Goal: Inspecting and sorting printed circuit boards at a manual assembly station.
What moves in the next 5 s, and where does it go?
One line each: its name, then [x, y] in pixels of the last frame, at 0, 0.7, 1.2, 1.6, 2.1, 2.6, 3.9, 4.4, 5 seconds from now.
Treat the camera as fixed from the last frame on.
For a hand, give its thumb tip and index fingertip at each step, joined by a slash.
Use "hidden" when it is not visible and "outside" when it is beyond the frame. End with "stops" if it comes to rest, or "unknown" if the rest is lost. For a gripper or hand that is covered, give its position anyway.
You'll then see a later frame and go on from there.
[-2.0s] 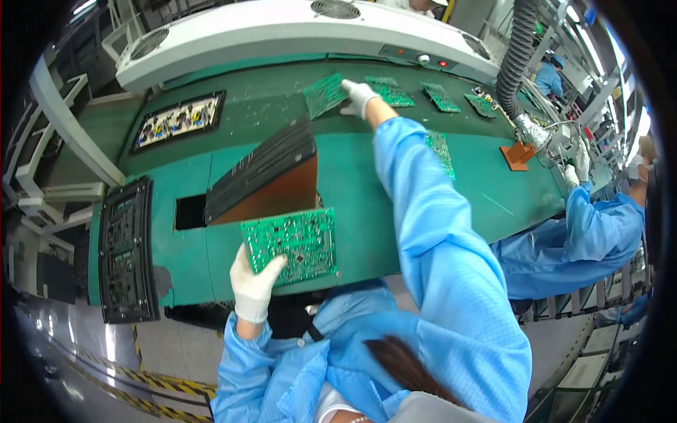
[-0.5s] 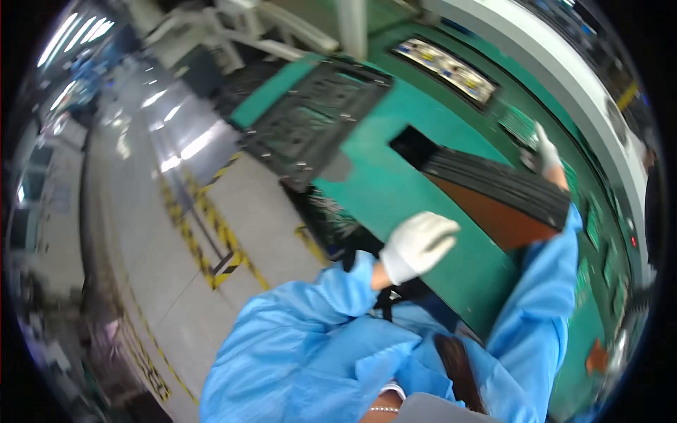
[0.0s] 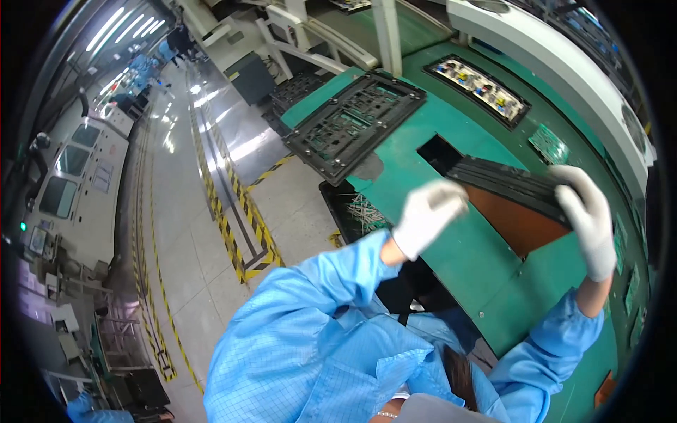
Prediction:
black board carrier tray: [477, 90] [481, 87] [455, 73] [442, 61] [341, 100] [343, 109] [354, 118] [350, 119] [347, 114]
green circuit board with cream component side: [498, 100] [504, 102] [480, 85] [439, 81] [362, 82] [365, 85] [375, 101] [372, 101] [371, 93]
green circuit board with cream component side: [458, 75] [458, 72] [428, 55] [387, 74] [321, 112] [318, 125] [331, 124] [327, 127] [321, 123]
left hand: [461, 202]/[461, 198] [500, 109]/[491, 93] [466, 73]/[468, 81] [403, 32]/[412, 44] [292, 101]/[294, 101] [301, 100]/[297, 101] [334, 169]/[323, 149] [307, 152]/[296, 133] [282, 124]/[276, 118]
right hand: [563, 191]/[558, 175] [523, 192]/[536, 196] [517, 188]/[530, 191] [530, 187]/[544, 189] [534, 188]/[545, 184] [538, 188]/[547, 183] [542, 187]/[549, 177] stops

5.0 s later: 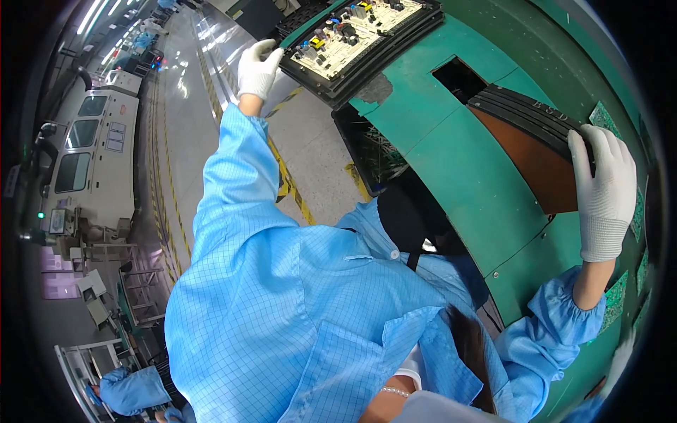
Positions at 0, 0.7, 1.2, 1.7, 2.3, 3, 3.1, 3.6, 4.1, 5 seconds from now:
black board carrier tray: [358, 38] [367, 33] [372, 36] [386, 33] [395, 28] [409, 30] [409, 29] [391, 16] stops
green circuit board with cream component side: [383, 16] [387, 11] [391, 11] [398, 9] [404, 8] [408, 3] [409, 2] outside outside [395, 1]
green circuit board with cream component side: [331, 50] [336, 50] [341, 56] [355, 51] [356, 49] hidden hidden hidden hidden [356, 50]
left hand: [284, 52]/[278, 46] [333, 18]/[323, 17] outside outside outside [431, 13]/[415, 4] [432, 14]/[422, 6] [397, 51]/[374, 34] [383, 43]/[365, 33] [370, 20]/[351, 8]

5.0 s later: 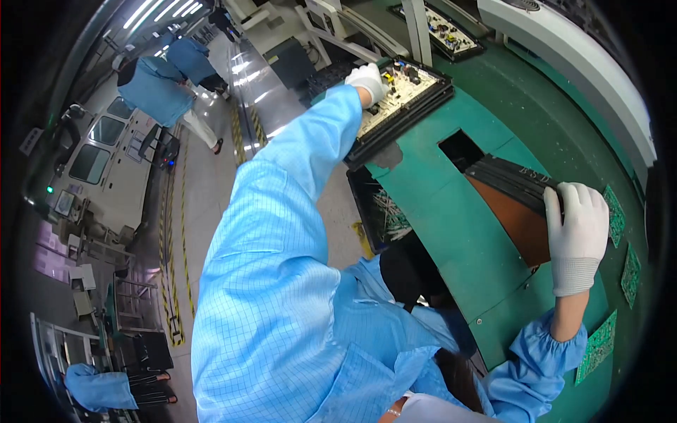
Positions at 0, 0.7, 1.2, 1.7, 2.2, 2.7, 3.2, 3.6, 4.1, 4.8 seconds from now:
green circuit board with cream component side: [408, 81] [409, 78] [412, 75] [401, 83] [536, 171] [559, 170] [591, 197] [502, 175] [548, 170] [564, 164]
green circuit board with cream component side: [373, 115] [374, 111] [374, 108] [352, 128] [456, 139] [490, 136] [480, 131] [432, 95] [479, 146] [492, 137]
left hand: [388, 89]/[373, 75] [386, 84]/[377, 79] [382, 76]/[372, 65] [406, 44]/[416, 31] [474, 59]/[483, 47] [433, 156]/[443, 149] [395, 134]/[404, 129] [476, 114]/[485, 93] [502, 153]/[499, 132] [519, 149]/[526, 134]
right hand: [556, 194]/[566, 190] [554, 194]/[564, 195] [551, 193]/[561, 194] [567, 181]/[586, 130] [576, 149]/[581, 128] [572, 146]/[585, 133] [621, 216]/[626, 177] [565, 162]/[566, 174] unknown

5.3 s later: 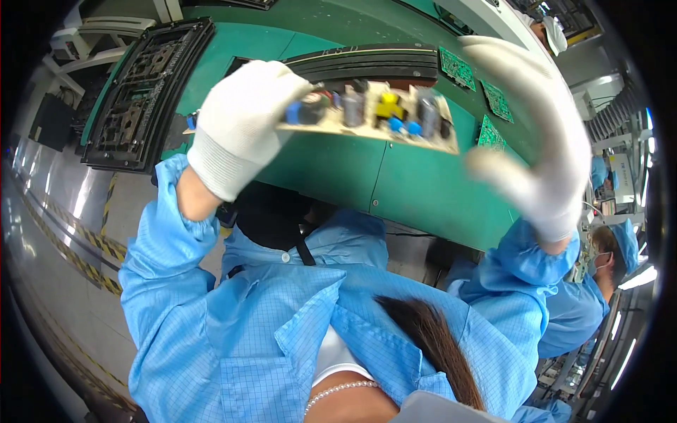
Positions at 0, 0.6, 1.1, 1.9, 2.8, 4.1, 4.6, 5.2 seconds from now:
green circuit board with cream component side: [407, 116] [441, 159] [444, 71] [422, 44] stops
green circuit board with cream component side: [317, 110] [351, 140] [361, 178] outside [378, 21] stops
left hand: [296, 111]/[310, 90] [364, 142]/[324, 116] [355, 150]/[350, 153] outside outside [308, 210]/[338, 176] [299, 215]/[330, 189] [320, 196]/[357, 168]
right hand: [469, 154]/[478, 61] [453, 154]/[456, 132] [461, 57]/[454, 64] [424, 115]/[421, 110] [408, 127]/[401, 123] [392, 212]/[394, 205] [433, 247]/[442, 238] [437, 250]/[444, 241]

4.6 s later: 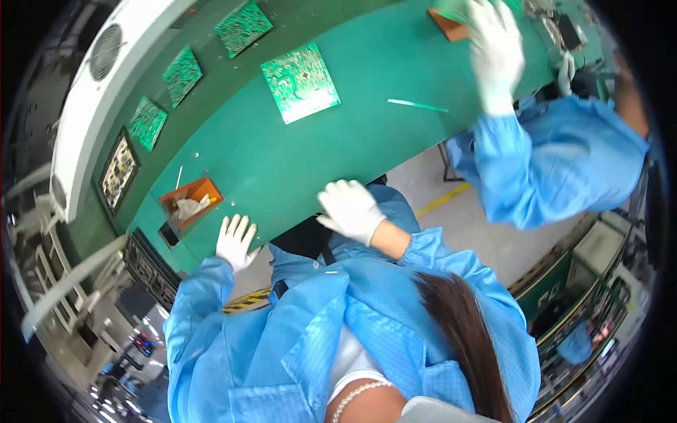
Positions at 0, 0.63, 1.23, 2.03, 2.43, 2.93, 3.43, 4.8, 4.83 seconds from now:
black board carrier tray: [151, 270] [151, 270] [151, 270] [151, 270] [151, 270] [151, 270] [166, 261] [159, 275] [157, 271]
round black stool: hidden [295, 268] [295, 268] [295, 257] [288, 217] [288, 217] hidden hidden hidden
left hand: [254, 250]/[251, 226] [251, 235]/[243, 215] [250, 240]/[247, 207] [343, 238]/[318, 232] [338, 236]/[327, 226] [246, 246]/[248, 241] [195, 266]/[208, 264] [192, 281]/[196, 276] [193, 280]/[197, 275]
right hand: [322, 219]/[327, 204] [354, 190]/[354, 178] [357, 184]/[358, 172] [350, 184]/[349, 167] [350, 181]/[350, 164] [360, 173]/[361, 154] [317, 167]/[320, 152] [362, 164]/[375, 149] [357, 159]/[371, 144]

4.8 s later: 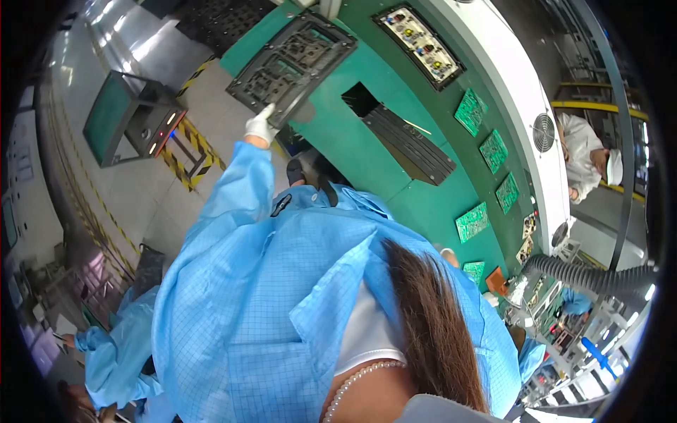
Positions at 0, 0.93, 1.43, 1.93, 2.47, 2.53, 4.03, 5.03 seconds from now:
black carrier tray with circuit boards: [419, 45] [419, 45] [419, 45] [419, 45] [419, 45] [419, 45] [419, 45] [425, 62]
left hand: [269, 106]/[271, 107] [276, 177]/[276, 182] [263, 211]/[260, 206] [224, 210]/[223, 209] [226, 229]/[228, 229] [226, 227]/[229, 227] [300, 219]/[298, 216] [263, 183]/[263, 183]
right hand: [423, 252]/[429, 256] [443, 89]/[444, 96] [326, 202]/[323, 198] [315, 235]/[318, 234] [308, 239]/[310, 239] [308, 240]/[310, 240] [317, 207]/[317, 200] [441, 99]/[443, 105]

